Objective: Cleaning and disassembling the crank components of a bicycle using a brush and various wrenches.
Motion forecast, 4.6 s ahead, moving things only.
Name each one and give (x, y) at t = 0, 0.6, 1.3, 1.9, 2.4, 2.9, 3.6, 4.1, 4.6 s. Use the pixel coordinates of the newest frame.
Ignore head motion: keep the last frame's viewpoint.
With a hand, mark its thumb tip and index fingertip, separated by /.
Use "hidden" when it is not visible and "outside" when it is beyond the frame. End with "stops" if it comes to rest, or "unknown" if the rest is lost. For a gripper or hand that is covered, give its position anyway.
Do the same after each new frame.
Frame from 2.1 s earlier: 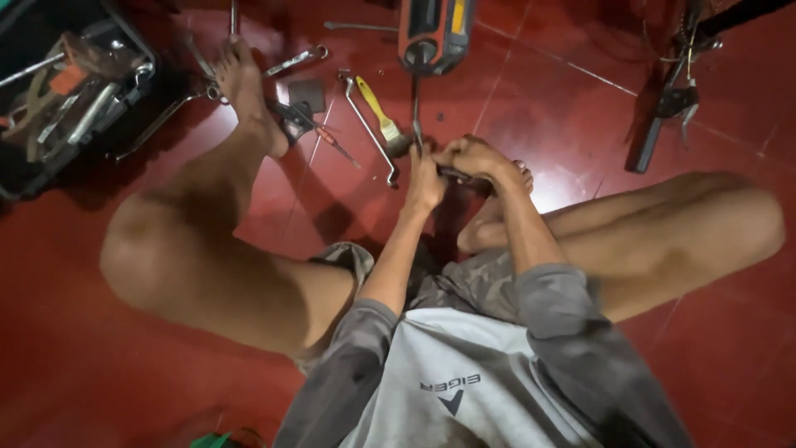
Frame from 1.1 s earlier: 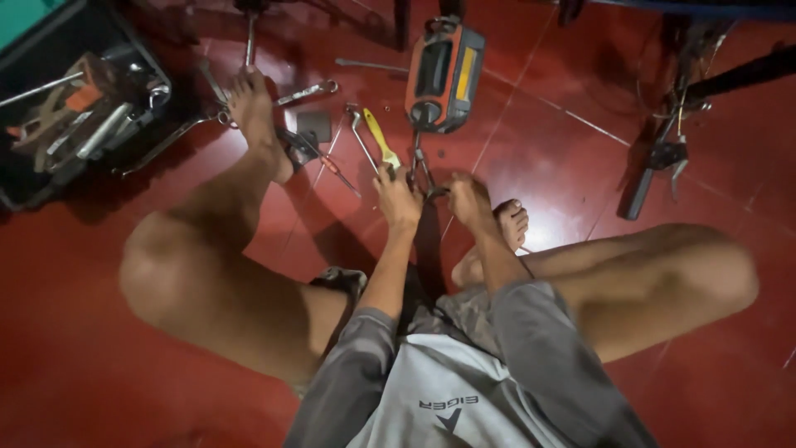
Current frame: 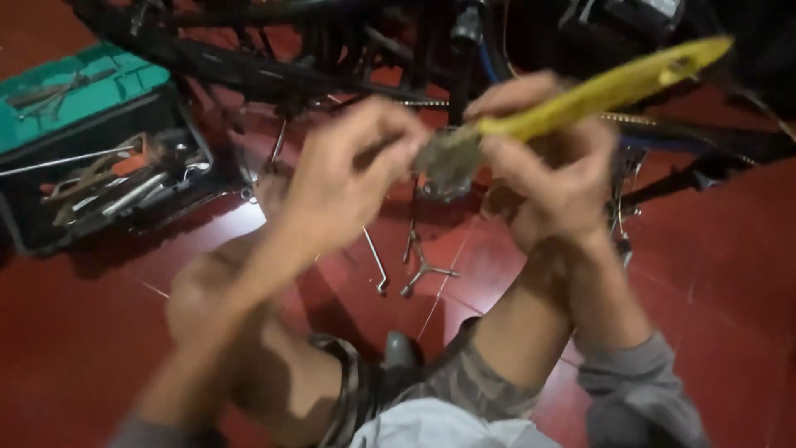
yellow-handled paintbrush: (566, 109) outside outside outside outside outside (639, 4) (588, 24) (620, 24)
left hand: (414, 144)/(418, 144) (427, 40)/(445, 36) (435, 16)/(449, 6) (426, 29)/outside (428, 42)/(447, 8) (421, 40)/(444, 11) (430, 35)/(452, 8) (437, 53)/(454, 28) (451, 70)/(475, 56)
right hand: (489, 139)/(488, 114) outside outside outside outside outside outside outside outside

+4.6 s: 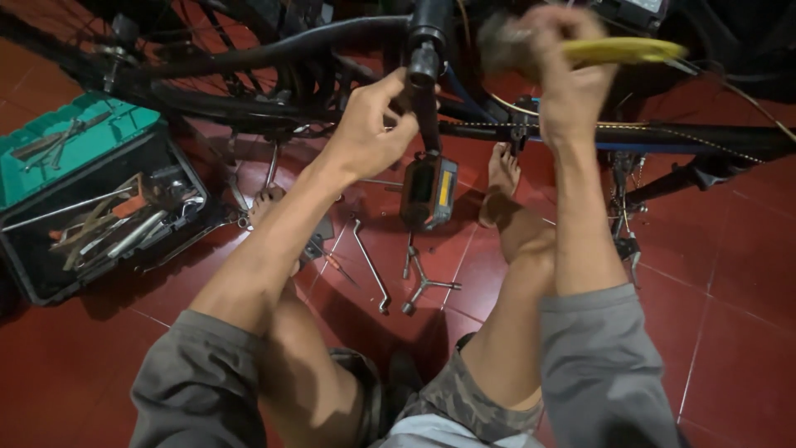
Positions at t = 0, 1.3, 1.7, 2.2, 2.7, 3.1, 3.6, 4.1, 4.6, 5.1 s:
yellow-handled paintbrush: (582, 51) (545, 44) (555, 65) (590, 60) (518, 59) (347, 56) (335, 88) (300, 65) (340, 108) (369, 137)
left hand: (413, 111)/(436, 94) (435, 105)/(434, 96) (420, 92)/(432, 84) (402, 76)/(421, 71) (381, 57)/(383, 38) (379, 50)/(384, 22) (347, 72)/(367, 62) (308, 47)/(338, 49) (353, 92)/(372, 86) (375, 112)/(399, 101)
right hand: (539, 29)/(545, 23) (480, 23)/(497, 10) (462, 47)/(467, 51) (507, 45)/(510, 34) (467, 52)/(478, 46) (468, 38)/(470, 11) (454, 34)/(455, 8) stops

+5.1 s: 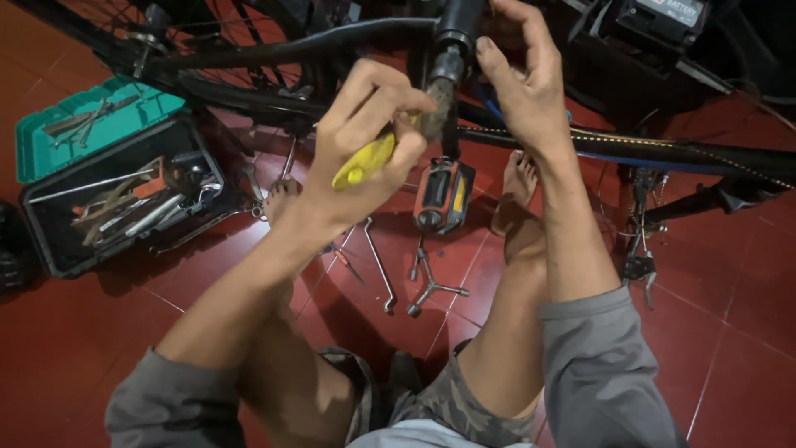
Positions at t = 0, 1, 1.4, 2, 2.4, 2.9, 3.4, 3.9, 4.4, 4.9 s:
yellow-handled paintbrush: (392, 139) (408, 150) (419, 156) (393, 152) (402, 154) (416, 158) (413, 155) (449, 176) (427, 162) (416, 117)
left hand: (400, 114)/(426, 105) (429, 132)/(433, 153) (437, 142)/(438, 155) (406, 132)/(412, 149) (417, 136)/(422, 148) (432, 141)/(433, 158) (428, 135)/(432, 151) (451, 173)/(441, 175) (439, 152)/(442, 161) (422, 98)/(427, 79)
right hand: (483, 46)/(488, 8) (484, 47)/(489, 16) (484, 43)/(489, 19) (481, 44)/(488, 20) (482, 44)/(487, 18) (481, 45)/(487, 24) (483, 45)/(489, 22) (480, 43)/(487, 21) (483, 44)/(489, 7) (481, 46)/(488, 18)

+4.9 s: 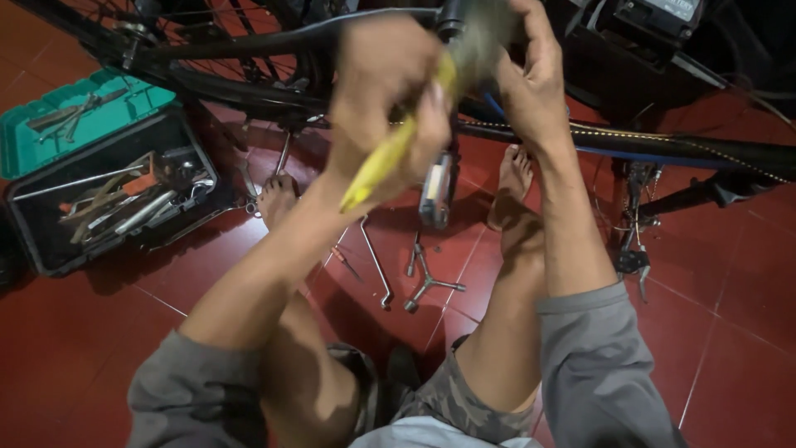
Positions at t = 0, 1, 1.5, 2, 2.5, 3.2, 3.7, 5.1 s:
yellow-handled paintbrush: (420, 109) (358, 61) (420, 92) (418, 13) (564, 63) (521, 55) outside (479, 143)
left hand: (427, 90)/(433, 70) (394, 59)/(394, 63) (461, 99)/(430, 51) (449, 98)/(445, 73) (444, 86)/(442, 53) (437, 82)/(420, 60) (442, 98)/(446, 81) (430, 124)/(446, 101)
right hand: (484, 38)/(491, 9) (488, 42)/(492, 4) (458, 80)/(450, 41) (438, 33)/(432, 25) (493, 62)/(510, 50) (482, 72)/(500, 57) (625, 8)/outside (454, 130)/(458, 98)

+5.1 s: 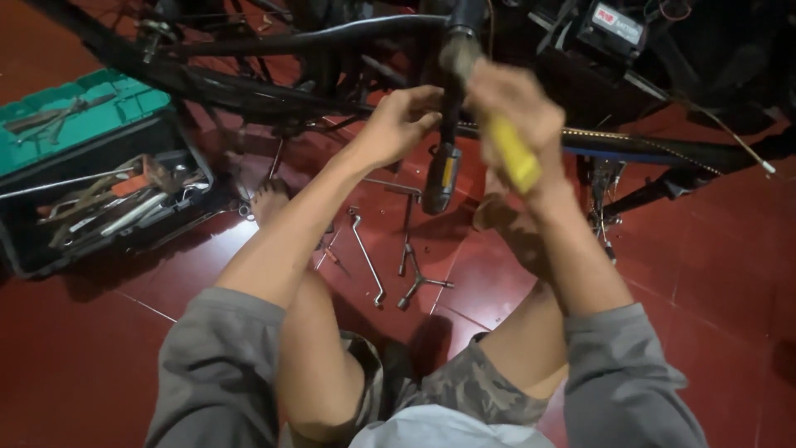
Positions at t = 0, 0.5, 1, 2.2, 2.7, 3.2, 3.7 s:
yellow-handled paintbrush: (491, 118) (483, 154) (456, 173) (483, 159) (473, 154) (489, 153) (511, 146)
left hand: (437, 116)/(450, 97) (420, 121)/(451, 101) (421, 124)/(452, 113) (412, 191)/(433, 181) (420, 165)/(430, 184) (415, 169)/(434, 171) (419, 165)/(434, 178)
right hand: (471, 107)/(473, 81) (467, 138)/(466, 123) (449, 166)/(439, 153) (460, 160)/(458, 154) (453, 165)/(449, 163) (466, 157)/(461, 151) (487, 160)/(481, 157)

